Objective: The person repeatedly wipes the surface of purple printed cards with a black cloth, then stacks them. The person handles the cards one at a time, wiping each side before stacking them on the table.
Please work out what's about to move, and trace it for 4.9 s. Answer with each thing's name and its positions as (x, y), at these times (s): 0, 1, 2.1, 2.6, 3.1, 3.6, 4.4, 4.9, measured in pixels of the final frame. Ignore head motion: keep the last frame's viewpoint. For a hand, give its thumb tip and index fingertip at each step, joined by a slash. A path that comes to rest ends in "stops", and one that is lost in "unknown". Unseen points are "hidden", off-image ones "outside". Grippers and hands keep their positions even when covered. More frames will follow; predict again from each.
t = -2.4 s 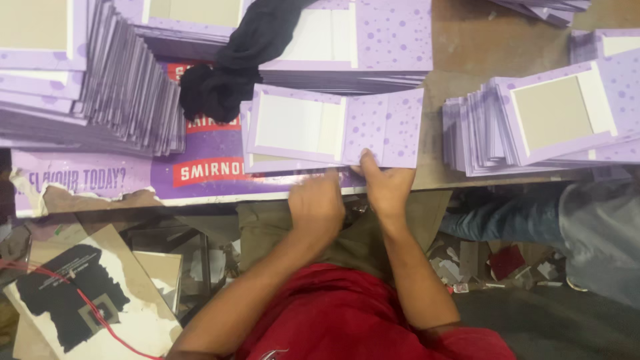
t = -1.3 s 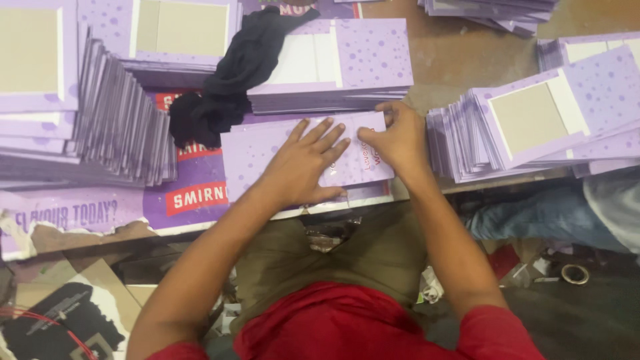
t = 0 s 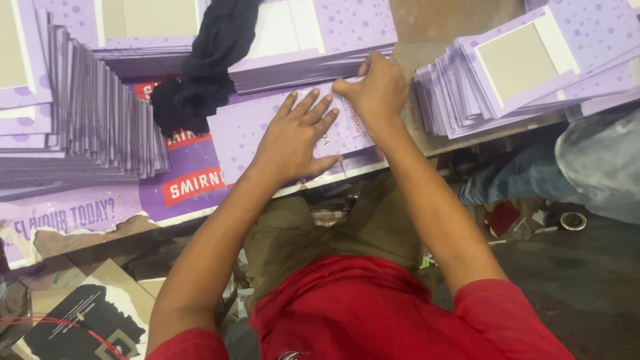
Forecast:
black cloth: (205, 70) (205, 70) (205, 70) (205, 70) (205, 70) (205, 70) (251, 73) (239, 119)
purple printed card: (295, 135) (302, 121) (309, 112) (301, 110) (320, 127) (314, 127) (310, 133) (299, 129)
left hand: (336, 160)/(333, 111) (299, 93)/(299, 95) (335, 176)/(331, 185) (349, 228)/(338, 219) (339, 208)/(320, 181) (344, 168)/(315, 125) (271, 101)/(272, 72) (310, 117)/(304, 85)
right hand: (340, 82)/(365, 76) (351, 136)/(365, 97) (353, 134)/(361, 114) (353, 118)/(366, 94) (362, 135)/(376, 118) (363, 138)/(372, 125) (373, 136)/(368, 134) (376, 124)/(363, 130)

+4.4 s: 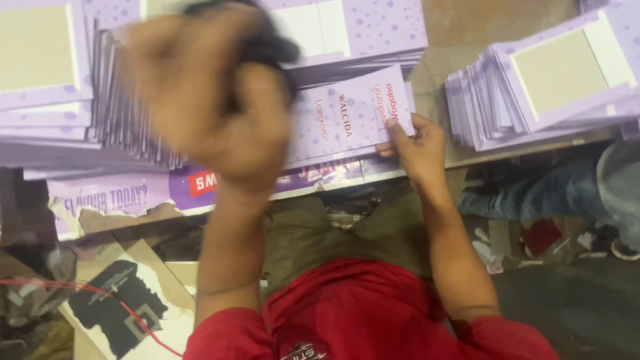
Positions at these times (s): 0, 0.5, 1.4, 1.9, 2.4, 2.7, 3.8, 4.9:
black cloth: (258, 55) (256, 102) (310, 156) (248, 168) (248, 171) (247, 170) (256, 134) (258, 131)
purple printed card: (325, 120) (316, 115) (311, 111) (339, 66) outside (328, 1) stops
purple printed card: hidden hidden (305, 124) (305, 124) (305, 124) (305, 124) (305, 115) (319, 108)
left hand: (280, 85)/(279, 54) (326, 103)/(321, 70) (385, 135)/(375, 87) (240, 168)/(197, 148) (241, 175)/(204, 149) (230, 167)/(201, 141) (263, 120)/(228, 96) (269, 122)/(234, 96)
right hand: (390, 126)/(386, 123) (395, 113)/(381, 119) (388, 114)/(381, 96) (444, 40)/(473, 6) outside (400, 24)/(420, 4) (373, 96)/(395, 75) (376, 89)/(390, 71)

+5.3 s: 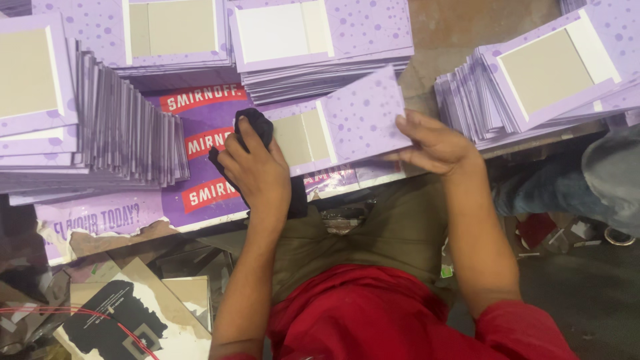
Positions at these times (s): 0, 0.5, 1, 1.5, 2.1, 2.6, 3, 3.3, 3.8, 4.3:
black cloth: (264, 150) (276, 163) (283, 168) (282, 168) (283, 166) (269, 170) (272, 171) (263, 162) (259, 159) (279, 169)
purple printed card: (327, 126) (341, 129) (366, 127) (354, 126) (359, 121) (347, 125) (336, 123) (337, 117) (341, 112) (350, 111)
left hand: (273, 141)/(240, 118) (265, 141)/(235, 118) (262, 136)/(238, 120) (265, 136)/(242, 118) (261, 137)/(240, 121) (237, 154)/(211, 142) (244, 141)/(224, 122) (236, 118)/(236, 105) (223, 114)/(230, 111) (262, 145)/(238, 130)
right hand: (396, 119)/(370, 113) (398, 112)/(363, 110) (430, 98)/(372, 94) (386, 78)/(343, 99) (379, 67)/(324, 99) (365, 66)/(314, 100) (336, 90)/(305, 132) (341, 82)/(305, 116) (363, 71)/(322, 92) (399, 37)/(355, 46)

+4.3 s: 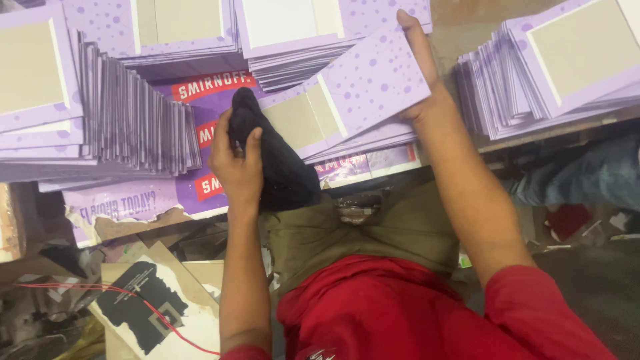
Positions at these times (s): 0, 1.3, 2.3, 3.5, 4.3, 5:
black cloth: (275, 158) (277, 146) (309, 162) (311, 168) (234, 184) (321, 180)
purple printed card: (338, 100) (338, 112) (314, 113) (321, 119) (310, 82) (312, 110)
left hand: (257, 133)/(232, 116) (263, 138)/(252, 112) (356, 105)/(348, 80) (354, 128)/(344, 93) (179, 189)/(191, 160) (382, 138)/(379, 94)
right hand: (405, 15)/(358, 25) (304, 60)/(306, 82) (391, 92)/(387, 62) (395, 93)/(405, 75) (434, 107)/(434, 104) (403, 122)/(399, 104)

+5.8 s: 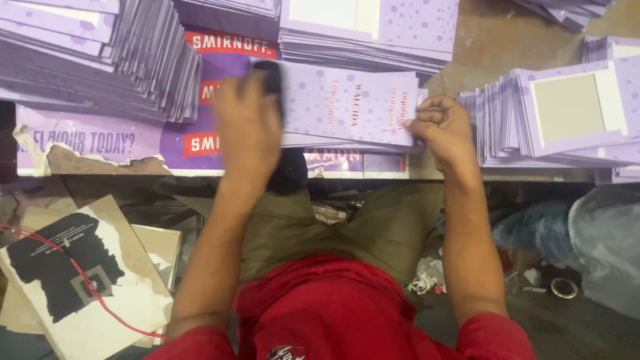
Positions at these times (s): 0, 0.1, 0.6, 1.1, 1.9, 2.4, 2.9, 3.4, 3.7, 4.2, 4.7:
black cloth: (275, 125) (290, 134) (308, 137) (320, 133) (310, 134) (313, 135) (322, 140) (322, 145) (322, 140) (317, 137) (326, 135)
purple printed card: (332, 102) (340, 101) (353, 98) (347, 104) (346, 108) stops
left hand: (270, 102)/(260, 78) (319, 103)/(314, 84) (341, 123)/(355, 117) (343, 116)/(359, 110) (328, 123)/(342, 108) (337, 130)/(341, 129) (343, 117)/(346, 120) (348, 100)/(355, 97) (338, 123)/(346, 123) (340, 129)/(349, 123) (340, 122)/(349, 117)
right hand: (408, 123)/(419, 107) (406, 120)/(422, 96) (383, 131)/(412, 76) (380, 134)/(405, 78) (380, 137)/(402, 79) (378, 138)/(400, 80) (379, 139)/(401, 84) (376, 140)/(401, 81) (376, 140)/(400, 84) (375, 143)/(396, 86) (376, 137)/(399, 81)

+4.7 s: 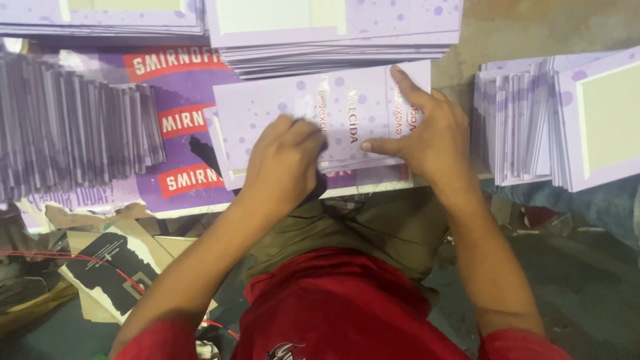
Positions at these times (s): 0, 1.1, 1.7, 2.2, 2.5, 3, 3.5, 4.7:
black cloth: (295, 172) (293, 179) (295, 176) (292, 167) (287, 169) (247, 188) (159, 231) (149, 245)
purple printed card: (323, 120) (323, 124) (325, 122) (320, 123) (320, 122) (324, 113) (328, 104) (337, 101)
left hand: (312, 149)/(322, 142) (312, 131)/(322, 132) (328, 110)/(331, 81) (312, 138)/(316, 102) (297, 131)/(296, 95) (227, 190)/(210, 149) (125, 239)/(125, 205) (184, 246)/(125, 221)
right hand: (366, 151)/(394, 68) (367, 152)/(395, 69) (366, 155)/(391, 70) (366, 155)/(389, 73) (367, 154)/(391, 70) (367, 143)/(396, 62) (372, 141)/(401, 59) (382, 143)/(413, 62)

